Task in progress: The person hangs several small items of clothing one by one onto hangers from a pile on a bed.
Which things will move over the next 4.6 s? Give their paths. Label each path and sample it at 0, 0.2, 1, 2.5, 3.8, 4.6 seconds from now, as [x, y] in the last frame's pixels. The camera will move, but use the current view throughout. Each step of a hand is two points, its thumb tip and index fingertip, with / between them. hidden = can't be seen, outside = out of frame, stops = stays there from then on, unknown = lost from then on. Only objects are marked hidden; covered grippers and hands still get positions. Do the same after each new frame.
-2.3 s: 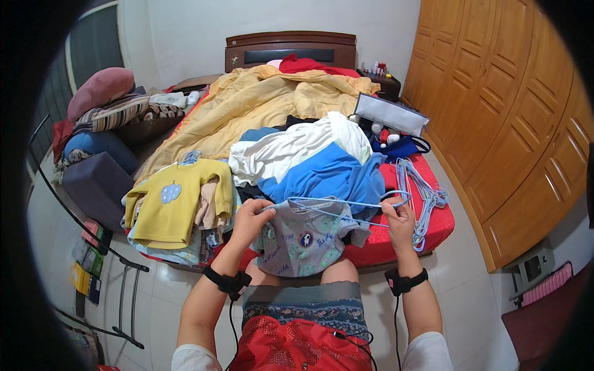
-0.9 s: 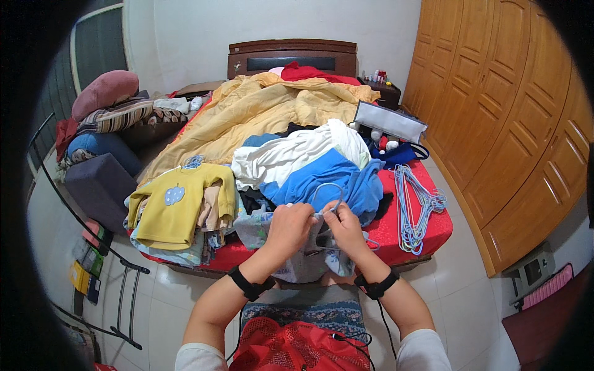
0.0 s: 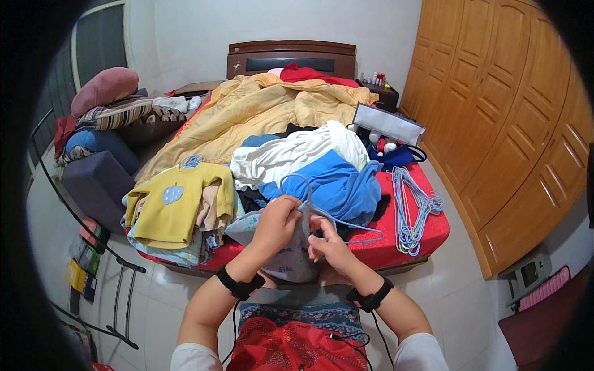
grey printed sweatshirt: [293, 252] [295, 251] [301, 248] [297, 243] [209, 236] [164, 204]
light blue hanger: [314, 213] [315, 217] [277, 200] [316, 194] [188, 162] [163, 140]
left hand: [298, 215]/[298, 206] [299, 218]/[299, 208] [262, 205]/[262, 200] [250, 212]/[246, 205] [157, 256]/[147, 238] [127, 248]/[113, 238]
right hand: [309, 238]/[309, 221] [312, 232]/[310, 222] [356, 238]/[359, 236] [357, 213]/[355, 212] [286, 181]/[281, 180] [237, 153]/[233, 155]

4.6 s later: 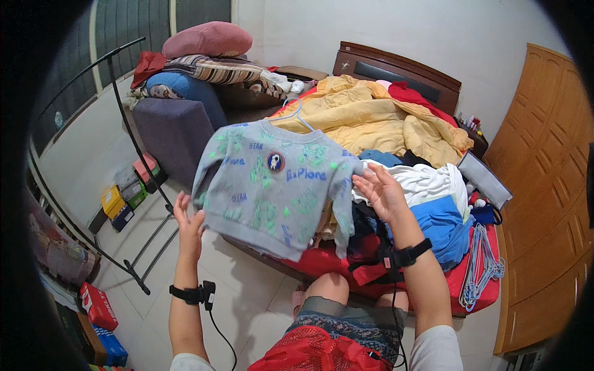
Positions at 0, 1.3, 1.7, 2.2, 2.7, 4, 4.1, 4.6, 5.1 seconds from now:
light blue hanger: [295, 121] [302, 155] stops
blue duck-print shirt: [434, 227] [441, 234] [434, 252] [425, 269] [425, 273] [423, 276] [418, 281] [414, 284] [418, 286]
light green garment: hidden [482, 226] [482, 226] [482, 226] [469, 248] [377, 195] stops
left hand: [204, 216]/[187, 197] [397, 243]/[409, 234] [392, 257]/[404, 255] [391, 269]/[396, 244] [408, 258]/[420, 246] [394, 282]/[410, 262] [390, 283]/[402, 265] [392, 277]/[394, 263] [401, 285]/[405, 263]
right hand: [376, 168]/[368, 167] [451, 243]/[462, 221] [446, 242]/[451, 230] [439, 269]/[438, 264] [437, 274]/[446, 259] [432, 288]/[432, 282] [424, 300]/[425, 293] [432, 279]/[434, 270] [434, 281]/[438, 273]

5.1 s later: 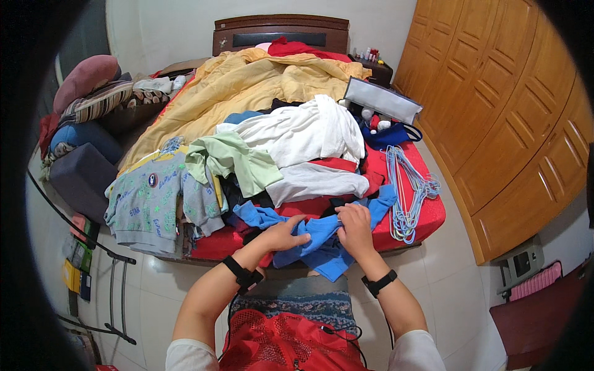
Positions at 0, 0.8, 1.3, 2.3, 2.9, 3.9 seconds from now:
blue duck-print shirt: [320, 239] [313, 236] [311, 238] [306, 207] [320, 207] [319, 210]
light blue hanger: hidden hidden hidden hidden [417, 192] [419, 178]
left hand: [308, 242]/[306, 217] [290, 209]/[285, 203] [265, 230]/[262, 220] [264, 175]/[260, 186] [279, 199]/[275, 200] [281, 208]/[274, 213]
right hand: [342, 226]/[341, 217] [346, 223]/[348, 212] [371, 207]/[376, 202] [364, 176]/[364, 181] [412, 209]/[418, 209] [414, 192]/[412, 193]

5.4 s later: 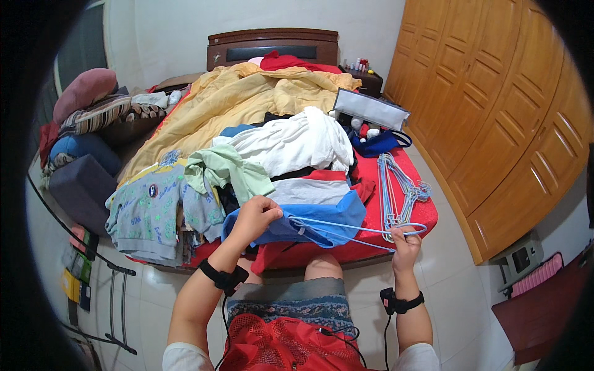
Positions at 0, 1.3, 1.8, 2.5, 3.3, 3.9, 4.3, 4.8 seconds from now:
blue duck-print shirt: [304, 225] [301, 228] [289, 224] [285, 223] [303, 226] [305, 225] [304, 229] [299, 230]
light blue hanger: [362, 233] [320, 219] [314, 202] [296, 193] [289, 201] [292, 201] [301, 204] [307, 196]
left hand: [280, 214]/[276, 214] [301, 221]/[300, 212] [289, 203]/[287, 194] [275, 196]/[274, 188] [261, 204]/[264, 197] [265, 206]/[268, 198] [276, 208]/[279, 200] [271, 208]/[272, 197]
right hand: [392, 230]/[392, 232] [316, 213]/[321, 201] [316, 236]/[317, 227] [325, 246]/[320, 237] [371, 233]/[373, 226] [379, 225]/[377, 220] [356, 220]/[358, 206] [350, 214]/[351, 211]

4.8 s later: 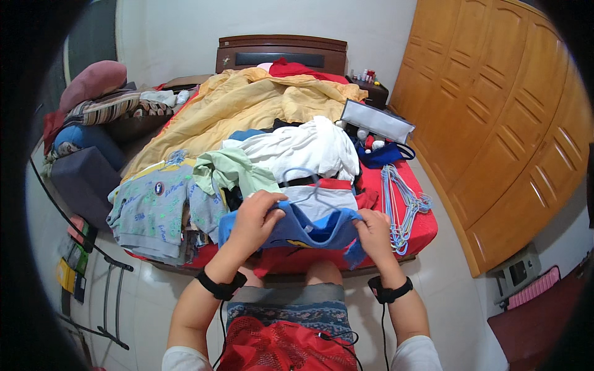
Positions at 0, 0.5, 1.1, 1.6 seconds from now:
blue duck-print shirt: [304, 236] [297, 224] [255, 229] [216, 244]
light blue hanger: [314, 203] [322, 185] [273, 171] [213, 184]
left hand: [279, 213]/[280, 202] [233, 209]/[231, 203] [168, 218]/[172, 209] [147, 237]/[147, 233]
right hand: [354, 222]/[354, 219] [367, 207]/[366, 203] [330, 191]/[328, 187] [277, 199]/[276, 196]

